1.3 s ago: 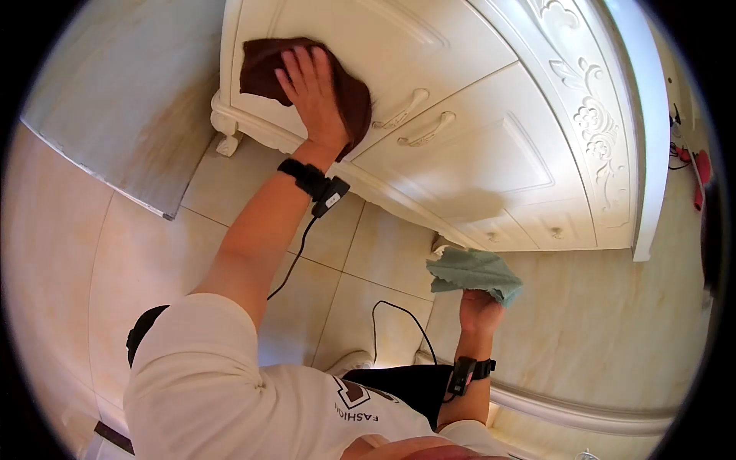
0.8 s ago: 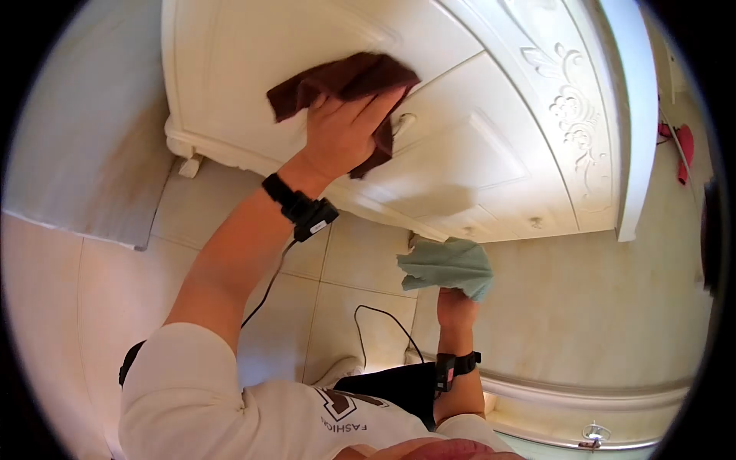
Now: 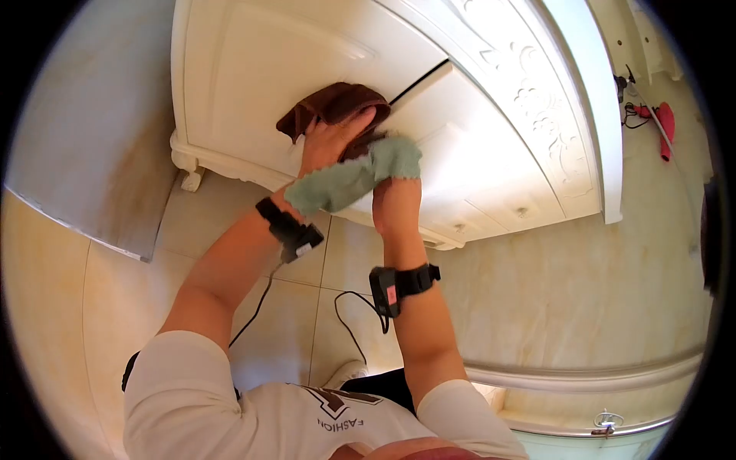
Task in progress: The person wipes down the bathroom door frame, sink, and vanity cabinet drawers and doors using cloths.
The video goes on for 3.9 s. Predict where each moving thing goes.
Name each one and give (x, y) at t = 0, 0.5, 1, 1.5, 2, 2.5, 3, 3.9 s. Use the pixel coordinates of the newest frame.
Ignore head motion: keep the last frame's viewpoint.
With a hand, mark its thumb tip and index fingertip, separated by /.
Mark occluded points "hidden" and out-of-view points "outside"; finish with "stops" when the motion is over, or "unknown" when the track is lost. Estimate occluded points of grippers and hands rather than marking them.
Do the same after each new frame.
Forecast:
brown cloth: (340, 109) (417, 152) (413, 184) (414, 188) (410, 186) (350, 212) (324, 220) (378, 232)
light green cloth: (359, 175) (415, 212) (488, 168) (493, 172) (523, 179) (447, 145) (441, 148) (452, 140)
white cabinet door: (449, 149) (476, 163) (475, 170) (473, 183) (478, 192) (407, 197) (401, 189) (409, 183)
left hand: (371, 149)/(375, 113) (414, 149)/(411, 132) (423, 170)/(425, 153) (424, 171)/(421, 159) (418, 175)/(419, 159) (354, 197)/(348, 169) (331, 211)/(326, 202) (383, 225)/(388, 222)
right hand: (377, 164)/(382, 146) (450, 202)/(435, 183) (484, 168)/(514, 148) (491, 169)/(510, 146) (520, 178)/(536, 166) (480, 128)/(484, 104) (474, 125)/(476, 103) (484, 121)/(482, 130)

